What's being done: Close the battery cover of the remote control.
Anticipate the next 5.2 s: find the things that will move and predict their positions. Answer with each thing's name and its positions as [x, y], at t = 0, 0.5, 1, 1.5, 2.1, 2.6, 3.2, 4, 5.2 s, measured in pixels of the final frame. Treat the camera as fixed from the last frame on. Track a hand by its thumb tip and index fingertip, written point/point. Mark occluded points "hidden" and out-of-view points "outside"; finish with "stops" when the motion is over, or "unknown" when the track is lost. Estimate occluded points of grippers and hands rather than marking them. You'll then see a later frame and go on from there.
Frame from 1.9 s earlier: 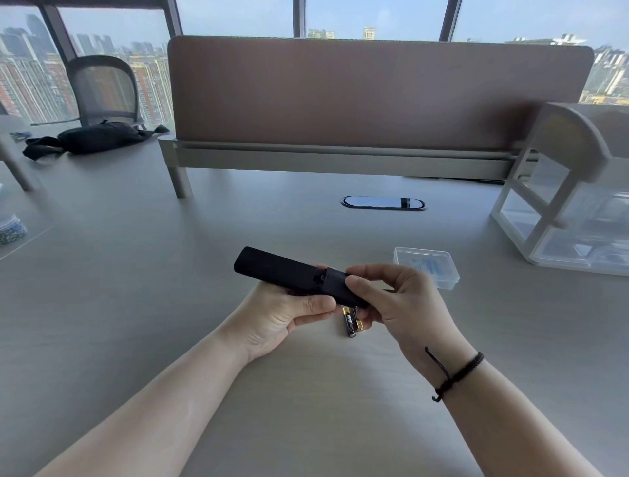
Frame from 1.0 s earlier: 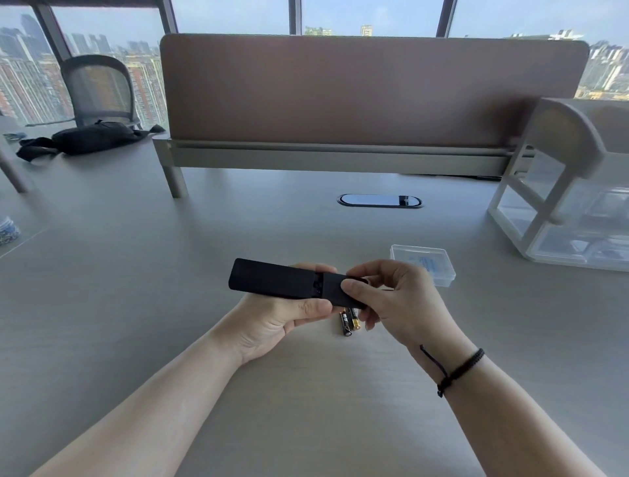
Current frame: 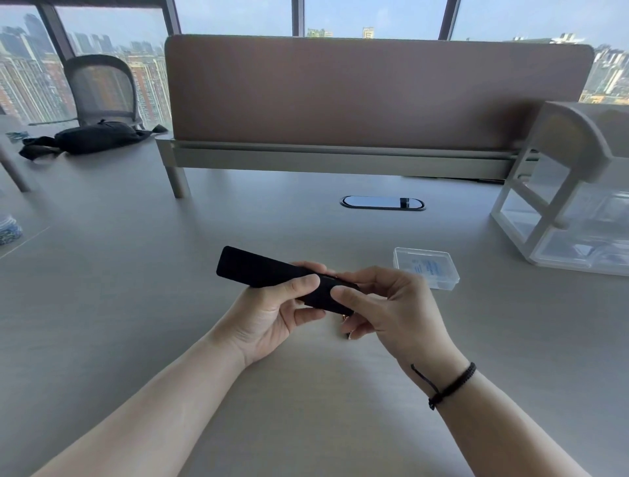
black remote control: [281, 277] [281, 276] [277, 271] [270, 268] [292, 257] [294, 255] [296, 257] [295, 259] [291, 254]
black battery cover: [332, 293] [338, 290] [344, 276] [352, 275] [343, 280] [346, 281] [341, 282] [331, 291] [326, 286]
left hand: [324, 281]/[327, 271] [325, 285]/[326, 267] [317, 273]/[319, 262] [321, 286]/[314, 273] [320, 278]/[326, 268] [314, 277]/[333, 267] [327, 282]/[342, 279] [327, 281]/[333, 271] [323, 273]/[326, 261]
right hand: [336, 291]/[334, 282] [340, 284]/[354, 291] [351, 275]/[361, 285] [358, 277]/[358, 259] [348, 287]/[340, 286] [350, 286]/[338, 290] [340, 291]/[359, 284] [333, 296]/[342, 287] [316, 307]/[333, 288]

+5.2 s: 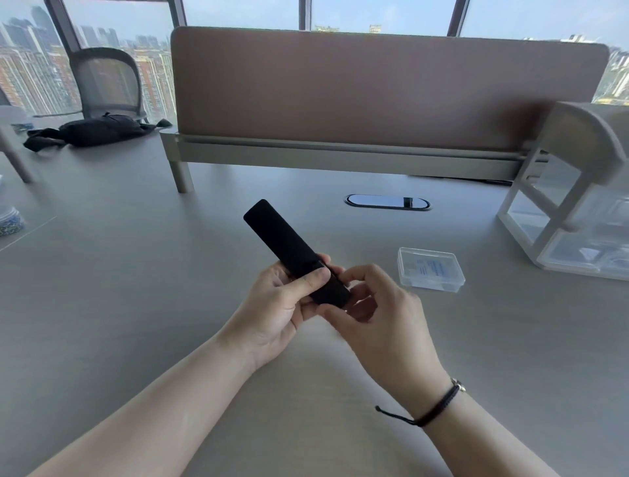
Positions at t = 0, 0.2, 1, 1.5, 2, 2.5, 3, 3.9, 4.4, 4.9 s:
black remote control: [296, 252] [299, 252] [298, 257] [300, 258] [300, 258] [310, 262] [311, 263] [330, 296] [330, 305] [334, 307]
black battery cover: [330, 285] [333, 287] [337, 288] [337, 290] [333, 288] [312, 299] [314, 302] hidden hidden hidden
left hand: [327, 272]/[331, 260] [326, 269]/[333, 251] [323, 266]/[331, 259] [323, 269]/[333, 262] [321, 266]/[330, 263] [312, 258]/[342, 274] [303, 252]/[339, 274] [338, 281]/[356, 290] [338, 290]/[363, 287] [342, 302]/[360, 293]
right hand: [320, 306]/[338, 287] [320, 304]/[335, 272] [328, 306]/[337, 279] [325, 309]/[338, 286] [320, 308]/[334, 284] [313, 326]/[333, 309] [312, 327]/[331, 304] [354, 275]/[350, 282] [352, 277]/[339, 285] [353, 279]/[340, 282]

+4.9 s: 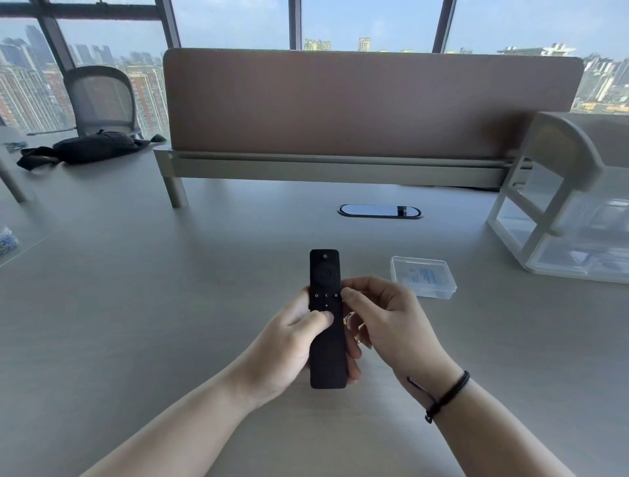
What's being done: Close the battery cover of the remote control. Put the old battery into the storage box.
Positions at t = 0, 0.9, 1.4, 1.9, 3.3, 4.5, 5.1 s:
black remote control: [327, 319] [321, 323] [328, 327] [331, 333] [275, 310] [237, 306] [237, 306]
small clear plastic storage box: [424, 276] [424, 276] [424, 276] [424, 276] [418, 275] [351, 289] [344, 288]
left hand: [334, 314]/[353, 304] [325, 295]/[350, 302] [332, 296]/[352, 309] [333, 306]/[354, 321] [299, 303]/[289, 285] [326, 307]/[322, 259] [339, 308]/[327, 259]
right hand: [346, 290]/[333, 294] [337, 295]/[328, 294] [343, 286]/[339, 304] [344, 290]/[341, 310] [398, 277]/[395, 266] [358, 308]/[349, 285] [354, 307]/[345, 287]

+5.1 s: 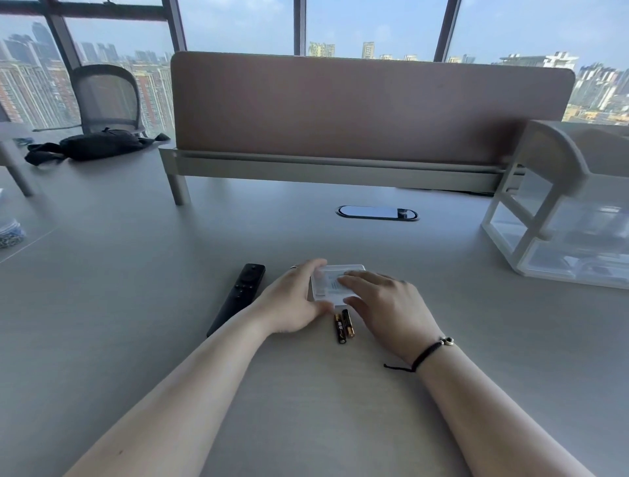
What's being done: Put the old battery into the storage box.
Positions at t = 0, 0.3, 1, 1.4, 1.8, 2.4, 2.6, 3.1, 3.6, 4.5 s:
pair of black and gold batteries: [344, 326] [344, 326] [344, 326] [342, 319] [352, 328] [375, 288] [365, 301] [351, 309] [342, 295] [342, 295]
small clear plastic storage box: [339, 284] [340, 287] [344, 284] [344, 283] [348, 286] [359, 299] [369, 307] [369, 306] [363, 300] [352, 292]
left hand: [335, 304]/[324, 257] [334, 307]/[321, 248] [335, 304]/[322, 271] [334, 303]/[323, 253] [337, 309]/[328, 255] [349, 323]/[344, 266] [357, 335]/[354, 272] [359, 336]/[357, 273] [353, 328]/[341, 251] [341, 314]/[333, 289]
right hand: [349, 303]/[341, 284] [349, 292]/[350, 272] [367, 266]/[388, 269] [335, 324]/[357, 325] [339, 334]/[364, 342] [374, 281]/[383, 305] [359, 285]/[372, 300] [351, 293]/[352, 296] [399, 252]/[383, 269] [359, 291]/[350, 277]

